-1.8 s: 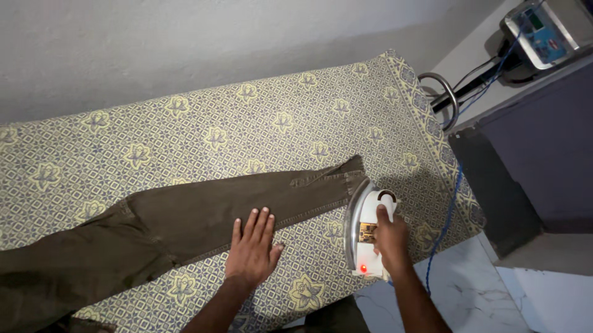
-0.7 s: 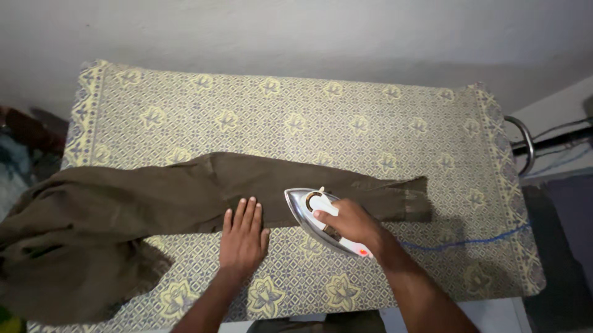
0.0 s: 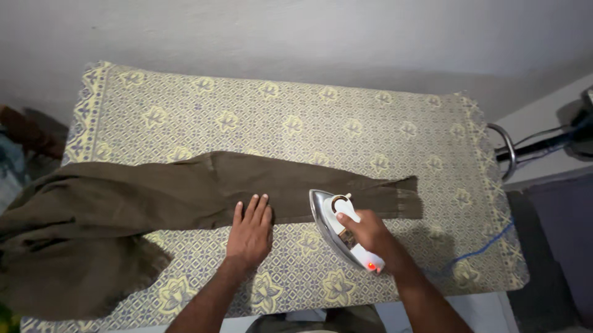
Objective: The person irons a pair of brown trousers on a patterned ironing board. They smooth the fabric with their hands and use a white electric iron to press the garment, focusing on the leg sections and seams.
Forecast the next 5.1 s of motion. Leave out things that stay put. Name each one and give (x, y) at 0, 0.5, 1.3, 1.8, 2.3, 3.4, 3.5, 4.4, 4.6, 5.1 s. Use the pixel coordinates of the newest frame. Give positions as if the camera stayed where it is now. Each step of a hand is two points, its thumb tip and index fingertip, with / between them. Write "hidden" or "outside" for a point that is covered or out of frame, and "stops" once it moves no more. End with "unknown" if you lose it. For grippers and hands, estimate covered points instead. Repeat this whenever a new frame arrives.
white electric iron: (345, 229) (427, 239) (483, 166) (486, 187) stops
brown garment: (196, 196) (196, 196) (196, 196) (196, 196) (209, 191) (220, 191) (222, 190) (239, 186) stops
left hand: (270, 225)/(266, 204) (316, 229)/(316, 208) (344, 219)/(354, 195) (344, 185)/(341, 167) (340, 192)/(337, 183) (346, 177)/(341, 178) (345, 175)/(341, 177) (342, 176)/(343, 170) (355, 203)/(360, 187) (357, 212)/(366, 192)
right hand: (341, 215)/(349, 229) (428, 229)/(431, 238) (470, 183)/(470, 181) (457, 223)/(471, 226) (412, 189)/(406, 183) (397, 193)/(397, 190) (401, 193)/(401, 191) (398, 195)/(399, 190) (403, 194)/(404, 186) (406, 204)/(397, 196)

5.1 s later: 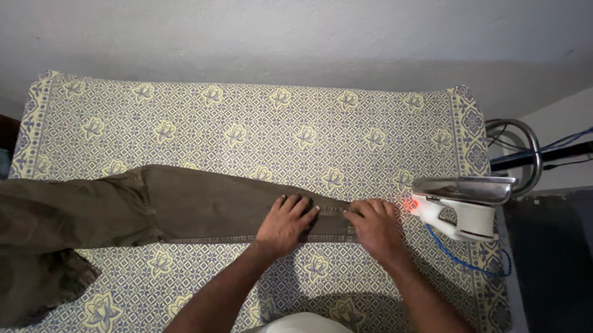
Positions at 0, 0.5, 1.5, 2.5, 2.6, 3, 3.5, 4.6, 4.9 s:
white electric iron: (461, 206) (461, 206) (461, 206) (461, 206) (461, 206) (461, 206) (461, 206) (461, 206) (453, 190)
brown garment: (152, 205) (152, 205) (145, 204) stops
left hand: (302, 230)/(314, 207) (308, 234)/(312, 205) (282, 226)/(281, 202) (277, 227)/(274, 197) (279, 228)/(276, 199) (281, 227)/(283, 199) (207, 203)/(188, 181) (317, 236)/(316, 206) (312, 235)/(310, 204)
right hand: (356, 222)/(346, 213) (311, 226)/(315, 202) (294, 196)/(292, 183) (288, 191)/(296, 185) (288, 191)/(296, 188) (299, 198)/(300, 184) (309, 222)/(324, 186) (420, 237)/(450, 231) (435, 216)/(440, 207)

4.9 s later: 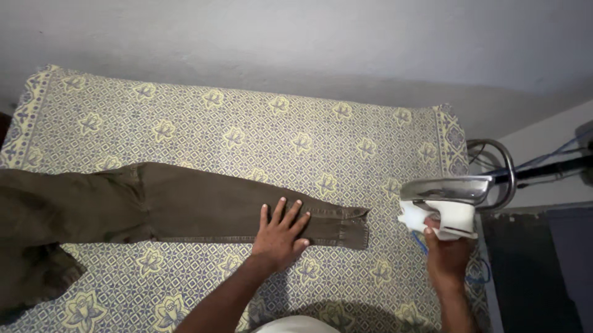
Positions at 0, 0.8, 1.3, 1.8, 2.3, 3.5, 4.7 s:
white electric iron: (444, 205) (320, 249) (329, 250) (317, 248) (309, 247) (316, 247) (340, 260)
left hand: (307, 243)/(307, 213) (277, 235)/(275, 215) (276, 235)/(275, 208) (260, 237)/(252, 208) (257, 240)/(249, 212) (267, 258)/(262, 225) (294, 235)/(299, 206)
right hand: (427, 230)/(432, 221) (319, 240)/(330, 231) (326, 243)/(333, 228) (314, 243)/(322, 225) (305, 240)/(318, 225) (315, 231)/(333, 230) (345, 252)/(343, 259)

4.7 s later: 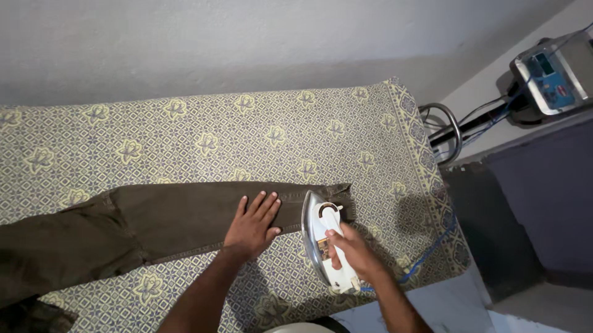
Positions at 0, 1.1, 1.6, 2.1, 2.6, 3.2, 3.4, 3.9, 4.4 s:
white electric iron: (328, 240) (311, 240) (309, 249) (392, 195) (415, 156) (422, 183) (422, 185) (421, 182) (391, 176)
brown garment: (130, 228) (130, 228) (130, 228) (130, 228) (130, 228) (130, 228) (130, 228) (130, 228) (107, 229)
left hand: (279, 229)/(277, 200) (261, 243)/(251, 214) (242, 267)/(229, 239) (257, 270)/(241, 239) (275, 259)/(261, 229) (297, 245)/(286, 218) (310, 242)/(299, 215) (247, 247)/(228, 221) (116, 213)/(113, 195)
right hand: (330, 232)/(329, 239) (307, 223)/(311, 234) (305, 227)/(308, 236) (395, 196)/(398, 192) (417, 163)/(420, 159) (402, 198)/(406, 197) (404, 198)/(408, 200) (399, 202)/(405, 198) (324, 214)/(323, 207)

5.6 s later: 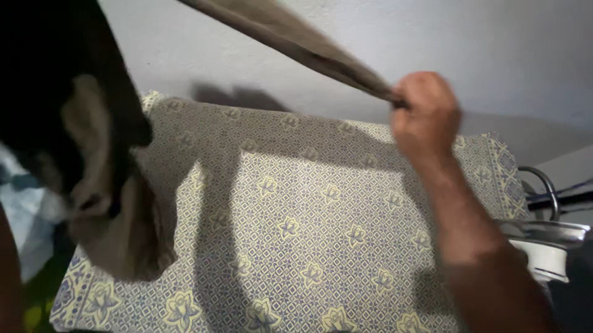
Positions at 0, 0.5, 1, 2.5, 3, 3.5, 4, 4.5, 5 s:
brown garment: (102, 102) (244, 215) (255, 221) stops
left hand: (35, 47)/(39, 46) (223, 265)/(229, 253) (260, 277)/(262, 266) (309, 252)/(299, 223) (294, 274)/(282, 244) (295, 289)/(290, 263) (407, 281)/(413, 276) (410, 284)/(411, 279) (414, 290)/(418, 283)
right hand: (406, 99)/(400, 100) (439, 265)/(438, 262) (440, 286)/(436, 269) (385, 276)/(401, 248) (440, 293)/(436, 283) (447, 300)/(440, 287) (457, 302)/(449, 289) (458, 303)/(448, 286) (459, 299)/(444, 279)

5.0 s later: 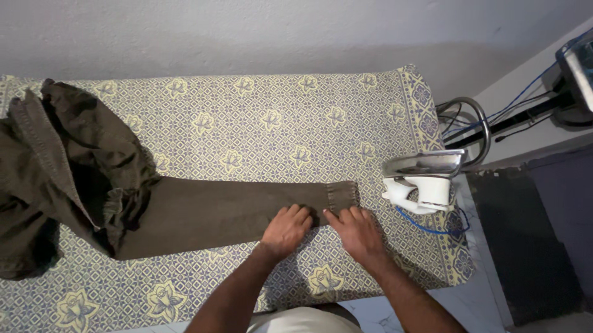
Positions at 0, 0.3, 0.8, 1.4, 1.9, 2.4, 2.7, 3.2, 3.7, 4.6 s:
left hand: (303, 229)/(307, 223) (300, 231)/(311, 214) (306, 256)/(305, 220) (194, 230)/(187, 221) (161, 222)/(148, 194) (178, 213)/(168, 190) (173, 210)/(158, 184) (186, 220)/(159, 202) (194, 234)/(171, 211) (299, 254)/(303, 230)
right hand: (342, 227)/(328, 213) (341, 225)/(329, 211) (320, 217)/(317, 208) (280, 216)/(298, 183) (279, 222)/(296, 184) (282, 220)/(296, 184) (281, 220)/(294, 184) (290, 209)/(298, 184) (277, 223)/(292, 188) (316, 243)/(317, 204)

